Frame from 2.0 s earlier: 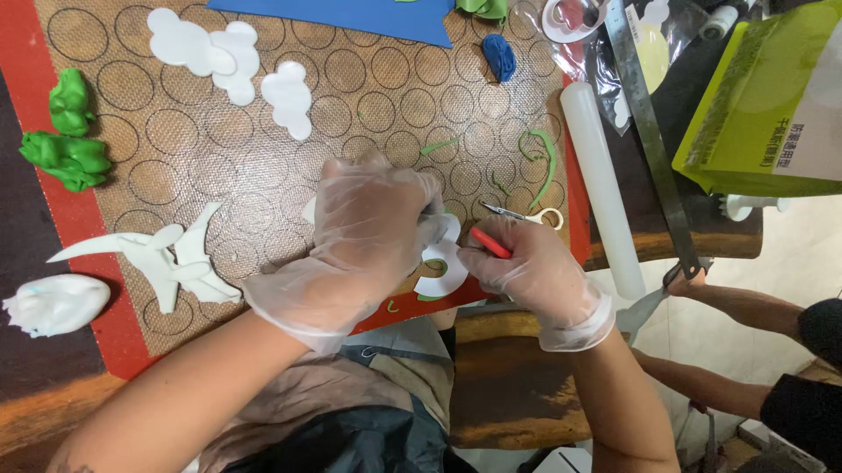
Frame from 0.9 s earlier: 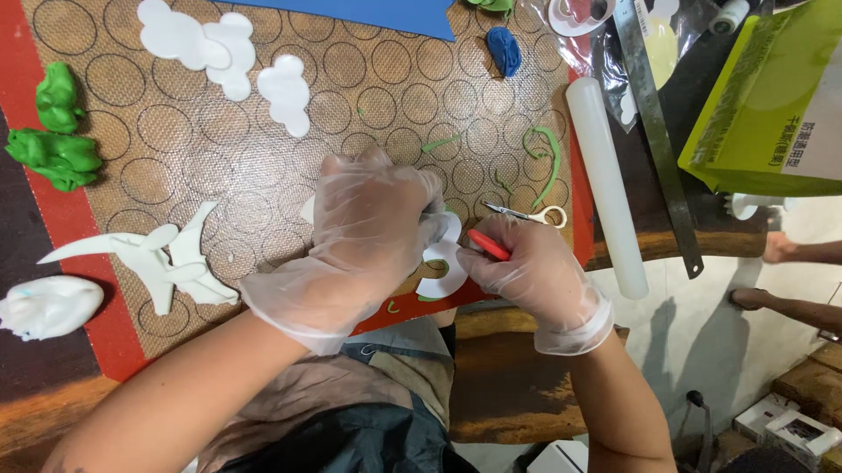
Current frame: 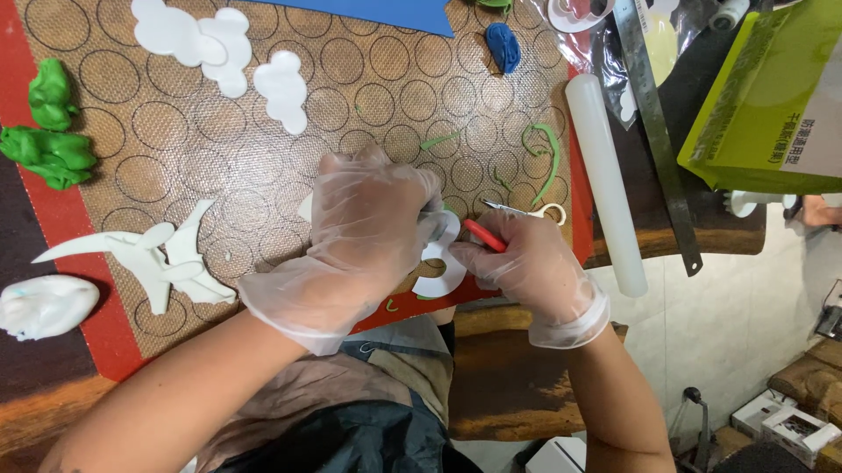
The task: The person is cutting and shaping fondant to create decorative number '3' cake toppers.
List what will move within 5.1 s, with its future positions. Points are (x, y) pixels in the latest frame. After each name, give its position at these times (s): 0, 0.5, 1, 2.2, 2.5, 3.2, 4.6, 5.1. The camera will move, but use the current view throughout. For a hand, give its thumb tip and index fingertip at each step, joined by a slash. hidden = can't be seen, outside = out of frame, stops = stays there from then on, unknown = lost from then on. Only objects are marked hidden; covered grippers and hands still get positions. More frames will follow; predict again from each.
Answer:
red-handled craft knife: (485, 236) (484, 236) (484, 236) (482, 236) (482, 237) (487, 244) (531, 292) (533, 292)
left hand: (429, 219)/(424, 229) (426, 220)/(422, 231) (428, 221)/(421, 228) (401, 209)/(408, 210) (455, 316)/(445, 298) (464, 336)/(460, 312) (461, 319)/(457, 291) (463, 325)/(458, 324)
right hand: (457, 253)/(466, 255) (455, 250)/(470, 247) (455, 250)/(472, 248) (449, 255)/(475, 250) (449, 254)/(479, 255) (454, 261)/(481, 257) (507, 308)/(500, 293) (495, 306)/(491, 310)

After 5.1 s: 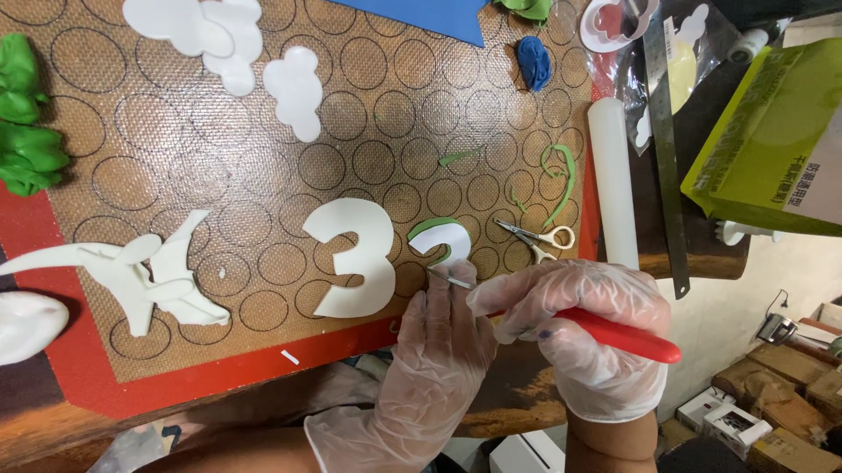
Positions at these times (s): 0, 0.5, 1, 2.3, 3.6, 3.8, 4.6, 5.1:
red-handled craft knife: (576, 319) (576, 318) (577, 317) (583, 313) (591, 311) (592, 307) (599, 304) (599, 305)
left hand: (462, 325)/(457, 324) (457, 321)/(456, 319) (461, 326)/(458, 323) (455, 310)/(453, 286) (457, 310)/(453, 296) (456, 308)/(452, 287) (455, 306)/(455, 270) (456, 309)/(453, 274)
right hand: (540, 333)/(522, 330) (541, 336)/(518, 323) (540, 335)/(521, 326) (547, 329)/(523, 320) (554, 320)/(534, 320) (554, 316)/(537, 318) (559, 309)/(547, 315) (554, 312)/(537, 319)

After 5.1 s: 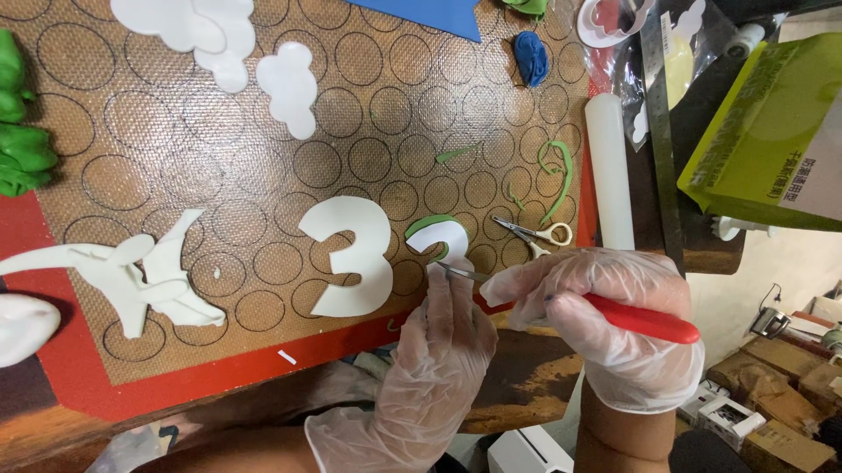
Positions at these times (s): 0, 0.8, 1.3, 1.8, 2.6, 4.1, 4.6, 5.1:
left hand: (453, 309)/(449, 275) (455, 306)/(456, 269) (452, 306)/(451, 287) (451, 307)/(451, 309) (454, 306)/(453, 298) (454, 300)/(447, 306) (454, 302)/(449, 296) (452, 307)/(449, 304)
right hand: (550, 312)/(533, 319) (544, 305)/(530, 325) (545, 307)/(553, 329) (547, 305)/(579, 341) (539, 299)/(533, 307) (525, 307)/(508, 313) (523, 305)/(500, 311) (514, 309)/(503, 306)

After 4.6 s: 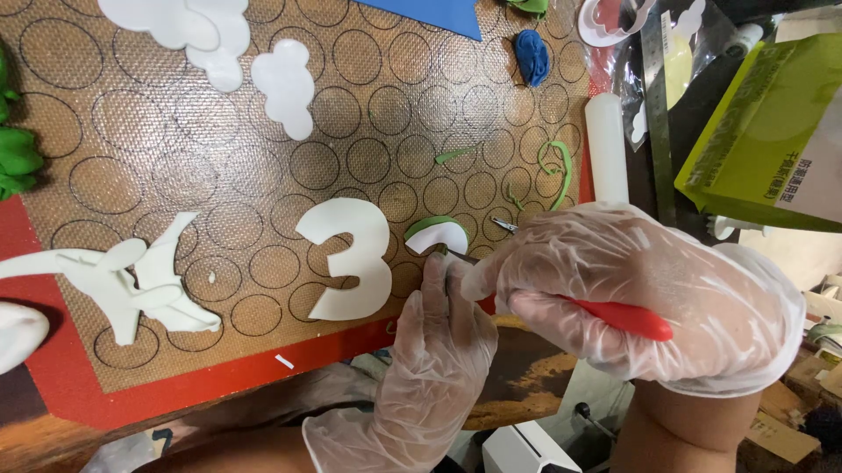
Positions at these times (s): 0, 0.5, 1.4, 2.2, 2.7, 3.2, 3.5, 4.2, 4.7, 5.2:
red-handled craft knife: (585, 306) (585, 310) (658, 305) (491, 248) (570, 263) (490, 284) (501, 285) (506, 251) (598, 156) (608, 224)
white paper number 3 template: (442, 238) (442, 238) (449, 267) (510, 340) (740, 454) outside stops
green fondant number 3: (428, 222) (428, 222) (428, 222) (428, 222) (428, 222) (428, 222) (442, 212) (452, 180) (455, 112) (475, 81)
left hand: (451, 300)/(445, 294) (448, 305)/(446, 301) (443, 355)/(443, 335) (416, 278)/(398, 248) (441, 226)/(439, 202) (450, 320)/(463, 321) (459, 289)/(458, 306) (549, 309)/(555, 306) (456, 215)/(540, 103) (531, 181)/(528, 94)
right hand: (523, 304)/(498, 309) (512, 307)/(501, 304) (652, 341)/(609, 314) (455, 271)/(480, 233) (544, 233)/(553, 223) (455, 285)/(478, 235) (469, 287)/(481, 246) (488, 244)/(497, 248) (562, 175)/(572, 163) (567, 187)/(571, 151)

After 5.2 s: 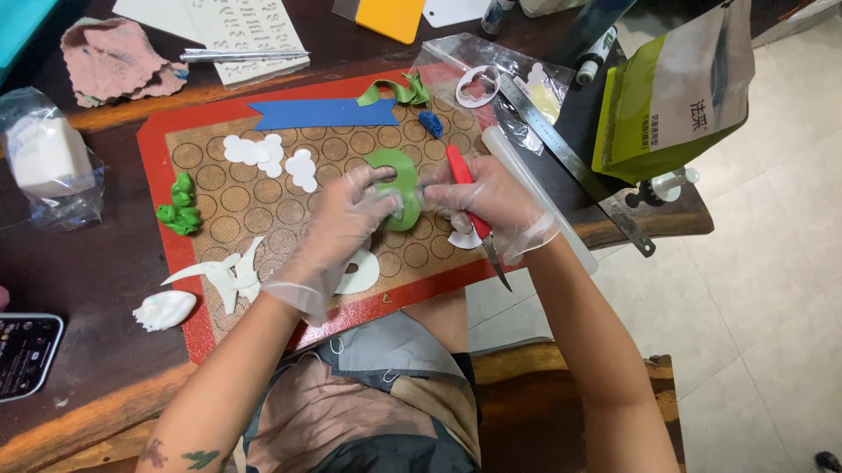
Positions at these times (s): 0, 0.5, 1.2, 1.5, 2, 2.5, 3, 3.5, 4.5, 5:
red-handled craft knife: (476, 215) (468, 222) (494, 222) (452, 200) (432, 294) (404, 317) (383, 330) stops
green fondant number 3: (400, 188) (411, 200) (435, 204) (405, 208) (387, 268) (375, 275) (374, 273) (376, 277) stops
left hand: (402, 201)/(396, 173) (412, 216)/(398, 182) (381, 173)/(392, 180) (370, 161)/(396, 213) (369, 245)/(384, 228) (350, 244)/(360, 234) stops
right hand: (426, 199)/(433, 188) (421, 210)/(433, 195) (447, 217)/(452, 202) (423, 229)/(424, 216) (416, 276)/(394, 270) (406, 299)/(383, 275) (391, 315)/(368, 290) (388, 319)/(374, 299) (389, 330)/(386, 308) (392, 332)/(377, 304)

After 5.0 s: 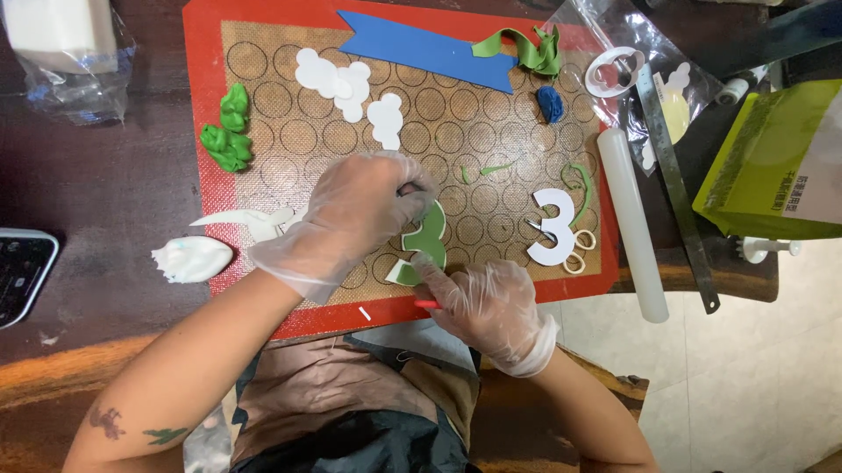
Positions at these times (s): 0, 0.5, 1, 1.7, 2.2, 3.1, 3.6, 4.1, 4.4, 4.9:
red-handled craft knife: (428, 304) (427, 305) (428, 304) (650, 336) (554, 255) (492, 255) (480, 247) (471, 242) (482, 248) (480, 249)
green fondant number 3: (426, 239) (426, 240) (428, 240) (425, 256) (431, 265) stops
left hand: (417, 205)/(431, 194) (417, 209)/(430, 195) (411, 206)/(419, 179) (401, 288)/(409, 237) (428, 377)/(443, 283) (441, 348)/(431, 271) (448, 357)/(434, 269) (450, 356)/(434, 265) (451, 357)/(437, 267) (451, 353)/(434, 260)
right hand: (431, 303)/(424, 270) (431, 300)/(420, 266) (432, 303)/(422, 269) (718, 352)/(659, 301) (539, 283)/(542, 259) (465, 266)/(483, 238) (464, 266)/(481, 223) (451, 260)/(470, 216) (450, 261)/(468, 241) (446, 256)/(461, 247)

